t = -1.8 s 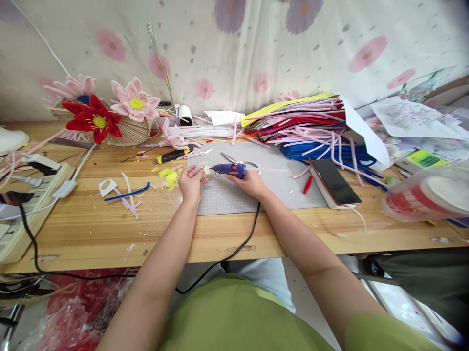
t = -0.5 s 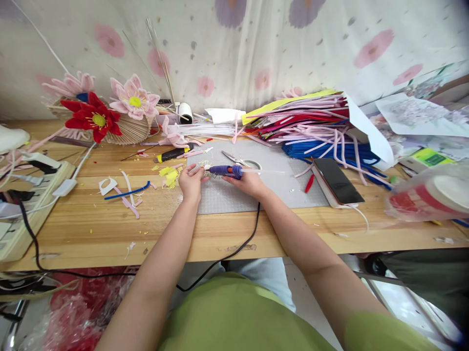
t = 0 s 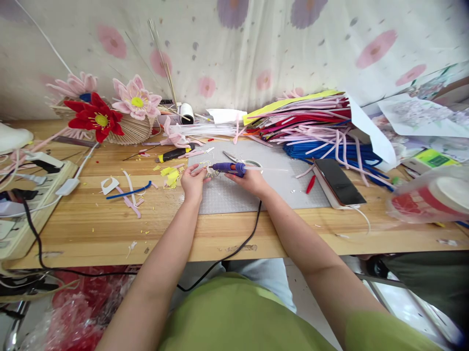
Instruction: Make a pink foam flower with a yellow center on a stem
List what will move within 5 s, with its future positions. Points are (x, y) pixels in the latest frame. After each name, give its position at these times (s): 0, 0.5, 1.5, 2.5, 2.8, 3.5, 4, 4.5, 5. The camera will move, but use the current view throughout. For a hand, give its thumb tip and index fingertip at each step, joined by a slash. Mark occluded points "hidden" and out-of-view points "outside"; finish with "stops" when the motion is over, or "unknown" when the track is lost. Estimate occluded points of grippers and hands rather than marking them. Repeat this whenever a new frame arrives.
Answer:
blue hot glue gun: (233, 169) (245, 162) (270, 153) stops
yellow flower center: (210, 171) (209, 170) (217, 165) (219, 174) (219, 175) (219, 175) (219, 175) (229, 165) (231, 164)
left hand: (205, 169)/(199, 165) (205, 169)/(198, 165) (210, 165)/(203, 163) (213, 174)/(211, 170) (214, 174)/(211, 170) (215, 174)/(212, 170) (215, 174)/(212, 170) (183, 149)/(170, 143) (170, 140)/(166, 137)
right hand: (226, 175)/(229, 172) (238, 168)/(239, 167) (240, 167)/(241, 168) (224, 171)/(223, 171) (228, 172)/(223, 173) (224, 173)/(224, 173) (224, 173)/(223, 175) (234, 163)/(233, 166) (234, 163)/(234, 166)

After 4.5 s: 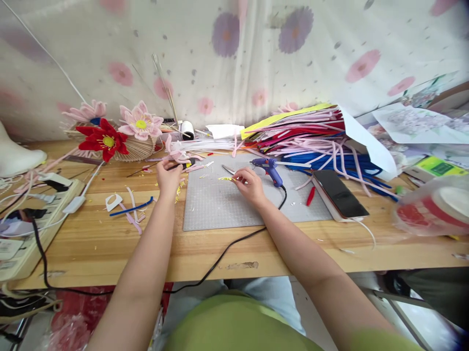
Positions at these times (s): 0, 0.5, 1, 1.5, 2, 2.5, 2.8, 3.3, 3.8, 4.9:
yellow flower center: (228, 179) (230, 178) (228, 171) (183, 180) (181, 179) (178, 179) (178, 178) (169, 176) (164, 174) (195, 183)
pink flower with wire stem: (174, 148) (172, 147) (173, 160) (175, 176) (177, 177) (175, 177) (175, 176) (167, 174) (164, 170) (198, 180)
left hand: (184, 165)/(171, 160) (172, 156)/(168, 153) unknown
right hand: (233, 178)/(232, 180) (233, 177)/(233, 180) (228, 171)/(233, 172) (185, 183)/(189, 181) (185, 181)/(187, 180) (184, 180)/(191, 176) (184, 179)/(193, 172) (203, 178)/(212, 169) (221, 177)/(227, 172) (197, 185)/(210, 160)

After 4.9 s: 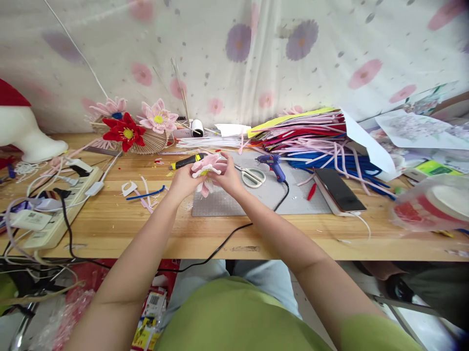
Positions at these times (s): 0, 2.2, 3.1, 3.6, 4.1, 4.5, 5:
yellow flower center: (205, 173) (203, 172) (186, 173) hidden hidden hidden (205, 175)
pink flower with wire stem: (208, 170) (205, 169) (188, 170) (175, 168) (203, 174) (210, 164) (205, 176)
left hand: (208, 178)/(204, 172) (204, 177)/(200, 170) (185, 176)/(183, 167) (166, 166)/(178, 166) (175, 176)/(178, 173) (207, 181)/(206, 180) unknown
right hand: (207, 174)/(219, 153) (204, 174)/(216, 153) (212, 176)/(213, 163) (204, 171)/(200, 162) (231, 172)/(229, 175) (234, 169)/(234, 174) (226, 170)/(223, 171)

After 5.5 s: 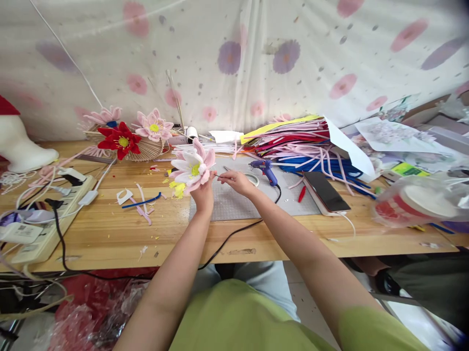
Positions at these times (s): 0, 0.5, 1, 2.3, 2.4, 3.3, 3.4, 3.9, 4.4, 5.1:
pink flower with wire stem: (193, 168) (178, 171) (170, 170) (186, 160) (184, 161) (179, 162) (179, 160) (178, 160) (180, 159) (185, 161)
left hand: (211, 171)/(211, 171) (192, 172)/(196, 172) (181, 175)/(184, 172) (193, 171)/(194, 168) (190, 170)/(192, 168) (187, 170)/(189, 166) (187, 169)/(188, 164) (190, 169)/(189, 163) (191, 168)/(190, 164) (198, 169)/(196, 168)
right hand: (219, 178)/(217, 182) (218, 183)/(218, 185) (211, 188)/(213, 196) (226, 190)/(224, 190) (225, 189)/(224, 191) (236, 172)/(234, 174) (250, 156)/(248, 156) (285, 163)/(287, 159) (262, 176)/(272, 166) (273, 148)/(271, 146)

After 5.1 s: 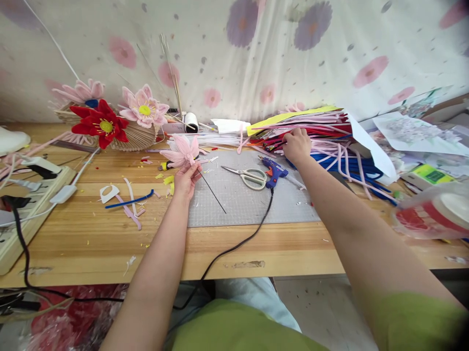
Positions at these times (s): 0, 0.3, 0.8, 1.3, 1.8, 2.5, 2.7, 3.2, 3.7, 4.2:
pink flower with wire stem: (182, 153) (188, 149) (165, 151) (169, 155) (187, 154) (178, 151) (178, 148) (176, 150) (178, 150) (185, 157)
black pipe cleaner: hidden hidden hidden (226, 205) (215, 237) (313, 173) (320, 157) (340, 105) (371, 29) (304, 123)
left hand: (197, 164)/(196, 162) (197, 163)/(195, 159) (178, 159)/(180, 159) (179, 164)/(183, 164) (193, 164)/(197, 167) (183, 162)/(186, 162) (186, 160)/(188, 161) (187, 160)/(188, 160) (188, 163)/(190, 161) (196, 167)/(197, 163)
right hand: (285, 141)/(282, 140) (276, 142)/(272, 140) (264, 154)/(257, 145) (190, 173)/(188, 178) (210, 172)/(212, 172) (243, 158)/(237, 156) (257, 161)/(252, 164) (280, 139)/(276, 140) (290, 106)/(287, 105) (279, 146)/(279, 142)

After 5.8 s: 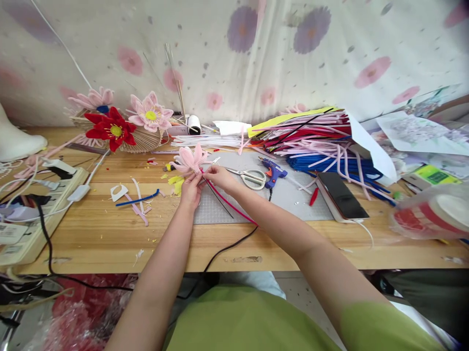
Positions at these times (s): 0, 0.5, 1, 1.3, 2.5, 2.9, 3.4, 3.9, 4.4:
magenta pipe cleaner: (232, 205) (234, 215) (232, 215) (233, 216) (325, 150) (321, 97) (308, 120) stops
light pink pipe cleaner: hidden hidden hidden hidden hidden hidden (318, 143) (310, 144) (294, 148)
left hand: (202, 171)/(202, 168) (201, 172)/(202, 169) (199, 170)/(203, 169) (200, 169)/(201, 170) (192, 172)/(193, 174) (189, 171)/(192, 171) (189, 171)/(191, 172) (192, 169)/(195, 173) (199, 171)/(204, 168)
right hand: (203, 175)/(207, 177) (200, 174)/(205, 176) (199, 173)/(206, 176) (201, 175)/(205, 178) (245, 167)/(244, 169) (271, 133)/(264, 130) (313, 144)/(311, 139) (307, 146)/(304, 143) (254, 146)/(248, 147)

